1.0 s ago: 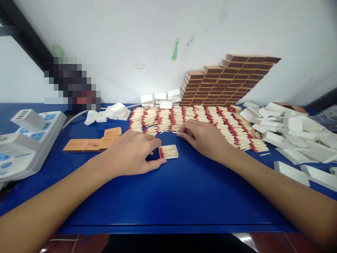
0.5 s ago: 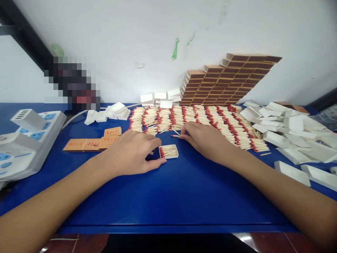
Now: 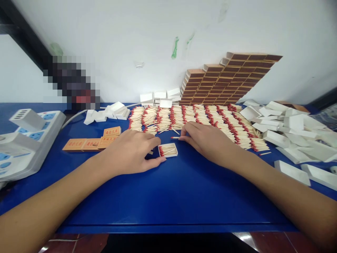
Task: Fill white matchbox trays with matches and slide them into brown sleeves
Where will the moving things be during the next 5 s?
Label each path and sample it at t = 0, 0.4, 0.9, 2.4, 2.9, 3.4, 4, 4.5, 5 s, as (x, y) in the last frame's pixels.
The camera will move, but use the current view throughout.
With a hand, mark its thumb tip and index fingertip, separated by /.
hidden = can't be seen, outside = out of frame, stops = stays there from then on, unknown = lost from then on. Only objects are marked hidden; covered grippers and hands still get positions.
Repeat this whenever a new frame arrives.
red-tipped wooden match: (176, 138) (170, 144) hidden hidden hidden hidden hidden hidden hidden
red-tipped wooden match: (176, 131) (176, 131) (176, 131) (173, 133) (170, 139) hidden hidden hidden hidden
red-tipped wooden match: hidden hidden hidden hidden hidden hidden hidden (176, 134) (168, 145)
right hand: (181, 137)/(185, 137) (175, 145)/(178, 145) (179, 133)/(184, 134) (179, 134)/(178, 136) (178, 138)/(179, 140) (179, 137)/(178, 137) (180, 133)/(176, 132) (179, 133)/(181, 135) (172, 142)/(172, 144)

